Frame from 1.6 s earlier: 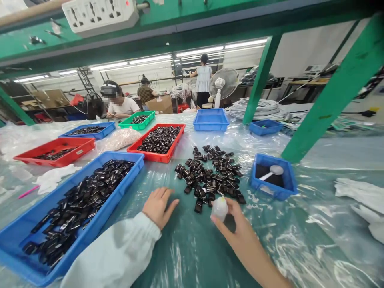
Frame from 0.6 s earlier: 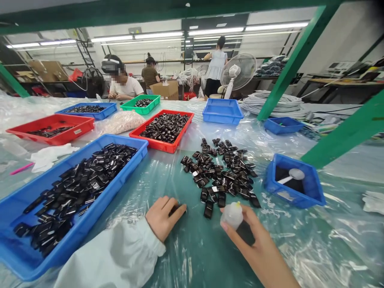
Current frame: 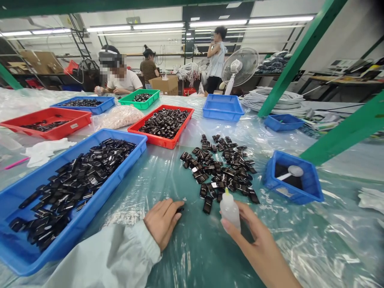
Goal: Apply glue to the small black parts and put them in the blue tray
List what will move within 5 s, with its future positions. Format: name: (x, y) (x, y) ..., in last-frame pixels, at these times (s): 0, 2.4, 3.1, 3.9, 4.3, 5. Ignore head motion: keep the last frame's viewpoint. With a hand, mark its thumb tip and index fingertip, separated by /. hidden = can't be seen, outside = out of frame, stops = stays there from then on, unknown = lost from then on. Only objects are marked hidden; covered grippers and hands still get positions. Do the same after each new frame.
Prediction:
translucent glue bottle with yellow nozzle: (230, 211) hidden (231, 235) (235, 237) stops
small glossy black part: (179, 209) (184, 232) (183, 228) (187, 226) (187, 227) (187, 229)
left hand: (179, 212)/(184, 203) (186, 238)/(193, 223) (186, 233)/(193, 219) (180, 227)/(192, 216) (181, 229)/(192, 219) (180, 231)/(191, 222)

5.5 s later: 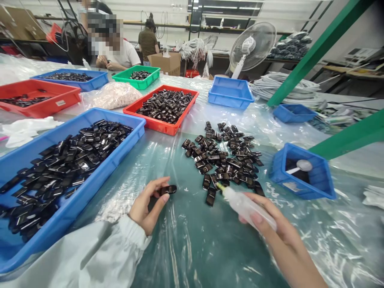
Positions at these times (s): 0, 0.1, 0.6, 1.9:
translucent glue bottle with yellow nozzle: (247, 208) (248, 200) stops
small glossy black part: (169, 190) (170, 191) (177, 207) (180, 210)
left hand: (166, 194)/(169, 181) (167, 193)/(174, 183) (177, 212)/(183, 198) (176, 212)/(189, 201)
right hand: (250, 209)/(241, 199) (245, 204)/(239, 191) (213, 223)/(204, 214) (193, 207)/(190, 211)

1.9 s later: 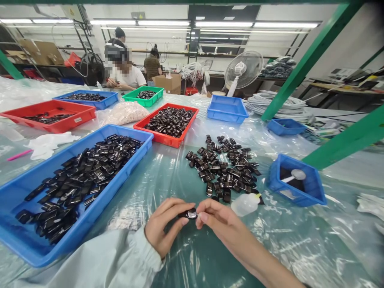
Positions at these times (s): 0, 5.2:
translucent glue bottle with yellow nozzle: (245, 205) (230, 228)
left hand: (184, 216)/(195, 206) (187, 225)/(187, 222)
right hand: (200, 210)/(197, 215) (231, 233)/(221, 218)

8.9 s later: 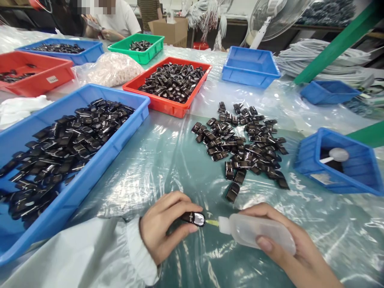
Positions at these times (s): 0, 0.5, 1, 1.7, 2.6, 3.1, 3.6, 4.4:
translucent glue bottle with yellow nozzle: (257, 233) (255, 232) (257, 235) hidden (273, 190) stops
small glossy black part: (193, 218) (193, 218) (194, 223) (193, 215) (198, 220) (203, 230) (206, 242) hidden
left hand: (193, 221)/(203, 210) (195, 224)/(202, 212) (196, 224)/(203, 215) (192, 219)/(200, 208) (199, 223)/(203, 211) (202, 234)/(207, 219) (204, 241)/(211, 225) (136, 143)/(129, 105)

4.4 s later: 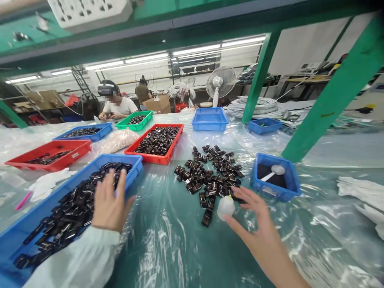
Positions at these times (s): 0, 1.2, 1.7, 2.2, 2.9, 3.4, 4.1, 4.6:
translucent glue bottle with yellow nozzle: (226, 207) (221, 223) (220, 238) (220, 243) (218, 239) (223, 242) stops
small glossy black part: hidden (172, 217) (173, 224) (175, 228) (178, 236) (179, 239) (181, 243) (181, 239)
left hand: (133, 191)/(128, 169) (167, 213)/(176, 219) (174, 226)/(180, 218) (176, 229)/(183, 220) (180, 238)/(187, 227) (183, 242)/(188, 230) (184, 246)/(190, 233) (180, 241)/(188, 230)
right hand: (228, 209)/(239, 188) (217, 225)/(212, 209) (217, 238)/(209, 225) (215, 242)/(208, 230) (216, 233)/(213, 229) (219, 236)/(214, 236) (216, 233)/(216, 236) (214, 235)/(214, 233)

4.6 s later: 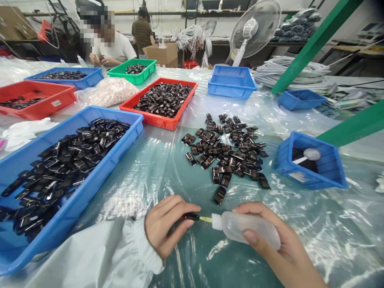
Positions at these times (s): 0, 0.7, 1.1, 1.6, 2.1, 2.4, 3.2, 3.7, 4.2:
translucent glue bottle with yellow nozzle: (247, 229) (245, 223) (246, 224) (247, 225) (253, 217) (268, 186) (259, 186) stops
small glossy black part: (191, 217) (191, 211) (192, 212) (193, 214) (187, 205) (176, 189) (176, 191) (185, 202) (199, 223)
left hand: (190, 219)/(200, 209) (187, 213)/(197, 202) (187, 213)/(197, 203) (187, 215)/(199, 206) (182, 206)/(193, 197) (173, 193)/(179, 183) (176, 195)/(179, 185) (181, 204)/(191, 194) (193, 223)/(203, 213)
right hand: (241, 224)/(235, 217) (241, 218)/(233, 211) (243, 217)/(234, 213) (242, 219)/(235, 214) (250, 210)/(240, 205) (270, 191)/(261, 175) (276, 196)/(269, 194) (308, 193)/(303, 192) (212, 226)/(212, 228)

